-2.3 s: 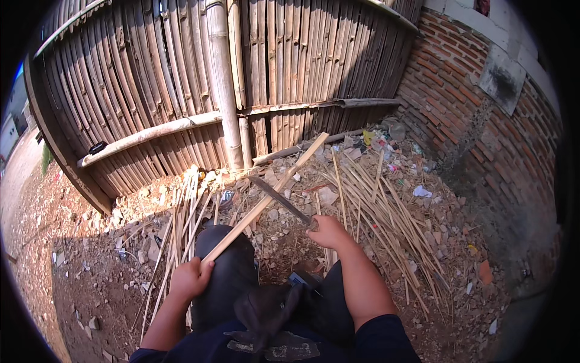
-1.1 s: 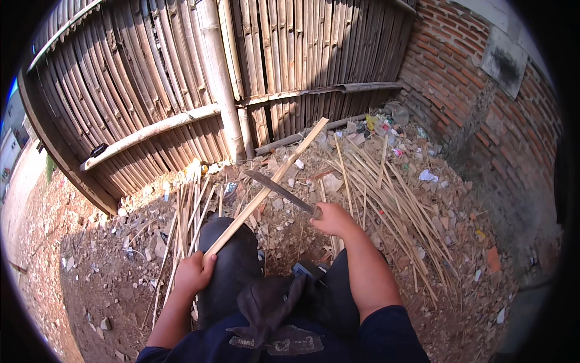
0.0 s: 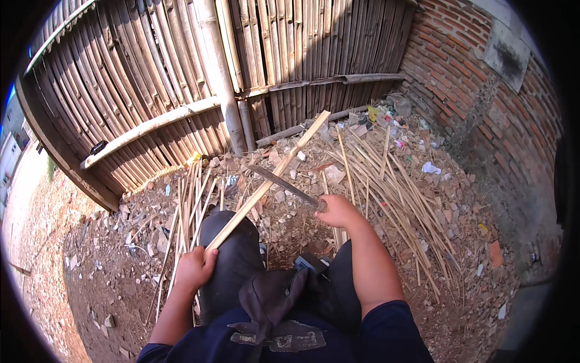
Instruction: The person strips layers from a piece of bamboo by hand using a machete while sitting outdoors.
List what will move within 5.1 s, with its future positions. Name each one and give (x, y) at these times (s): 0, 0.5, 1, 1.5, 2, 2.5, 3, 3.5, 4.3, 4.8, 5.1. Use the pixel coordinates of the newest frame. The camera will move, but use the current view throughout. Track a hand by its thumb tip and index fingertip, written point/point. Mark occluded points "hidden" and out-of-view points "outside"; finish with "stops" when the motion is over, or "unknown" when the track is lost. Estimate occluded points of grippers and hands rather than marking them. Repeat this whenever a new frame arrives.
machete: (289, 188) (288, 187) (286, 188) (284, 187) (285, 187) (278, 195) (281, 196) (273, 204) (299, 184) (278, 200) (299, 182)
right hand: (317, 215)/(320, 202) (314, 217)/(319, 201) (312, 219)/(317, 205) (311, 220)/(315, 207) (314, 218)/(316, 202) (312, 221)/(314, 210) (316, 220)/(317, 207) (311, 223)/(311, 213) (326, 214)/(327, 203) (314, 224)/(314, 211) (325, 215)/(328, 202)

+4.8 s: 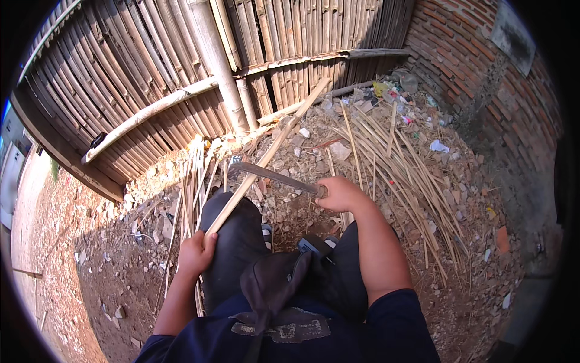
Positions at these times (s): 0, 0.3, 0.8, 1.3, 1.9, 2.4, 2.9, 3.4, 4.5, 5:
machete: (281, 179) (303, 160) (290, 169) (290, 169) (289, 168) stops
right hand: (319, 204)/(319, 190) (331, 195)/(334, 180) (325, 199)/(326, 182) (323, 199)/(324, 182) (320, 199)/(323, 188) stops

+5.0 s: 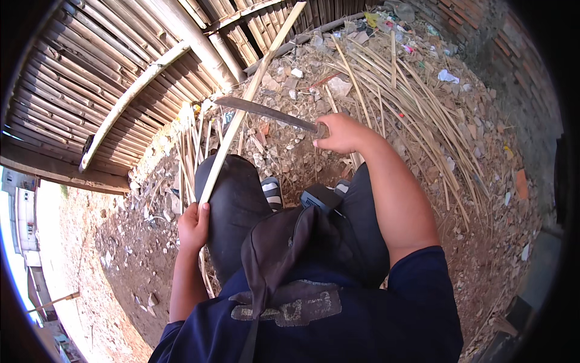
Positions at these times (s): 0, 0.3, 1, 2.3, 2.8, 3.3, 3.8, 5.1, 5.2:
machete: (274, 114) (274, 114) (275, 127) (290, 109) (290, 113) (286, 116) (296, 104) (292, 109) (293, 110)
right hand: (317, 145)/(318, 127) (317, 145)/(317, 124) (321, 150)/(322, 129) (328, 140)/(331, 123) (328, 143)/(330, 125) (328, 147)/(327, 129) (332, 140)/(335, 120) (330, 145)/(333, 124) (328, 146)/(332, 125)

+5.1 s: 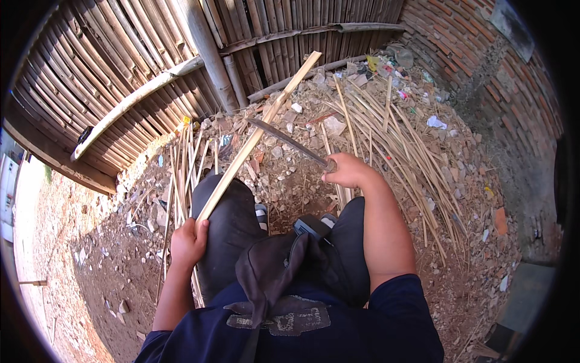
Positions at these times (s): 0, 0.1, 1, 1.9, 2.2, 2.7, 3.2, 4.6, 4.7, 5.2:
machete: (294, 143) (294, 144) (294, 144) (302, 139) (296, 143) (286, 151) (292, 145) (288, 144) (288, 144) (284, 151)

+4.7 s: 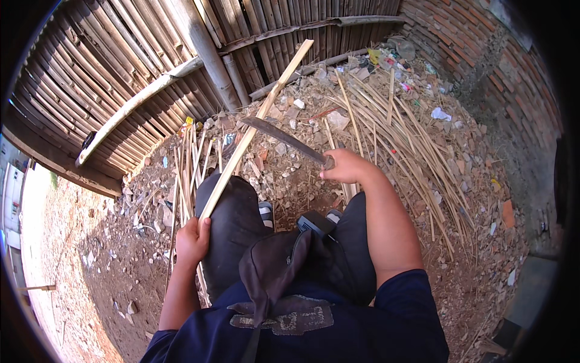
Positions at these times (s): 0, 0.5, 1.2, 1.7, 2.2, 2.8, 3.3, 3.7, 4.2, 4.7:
machete: (290, 141) (286, 148) (280, 154) (285, 148) (284, 147) (284, 147) (283, 147) (283, 148) (292, 144) (305, 133)
right hand: (323, 176)/(323, 161) (325, 178)/(322, 163) (324, 179)/(318, 163) (325, 178)/(321, 163) (323, 179)/(320, 163) (323, 179)/(320, 162) (321, 180)/(319, 163) (319, 181)/(319, 163) (329, 176)/(330, 156) (334, 169)/(337, 153)

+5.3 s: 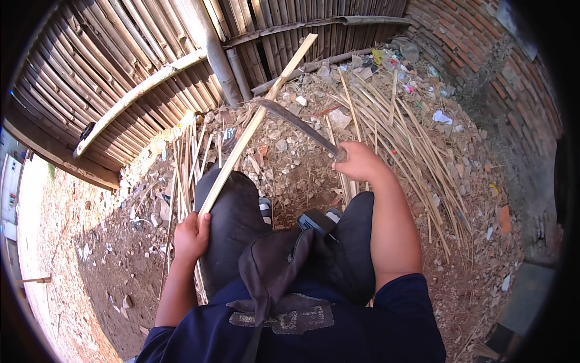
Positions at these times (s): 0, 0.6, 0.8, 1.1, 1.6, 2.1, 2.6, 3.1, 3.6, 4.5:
machete: (305, 128) (299, 131) (287, 143) (290, 143) (289, 143) (288, 143) (288, 143) (282, 143) stops
right hand: (334, 167)/(336, 152) (331, 169)/(332, 154) (326, 174)/(325, 158) (328, 175)/(330, 161) unknown

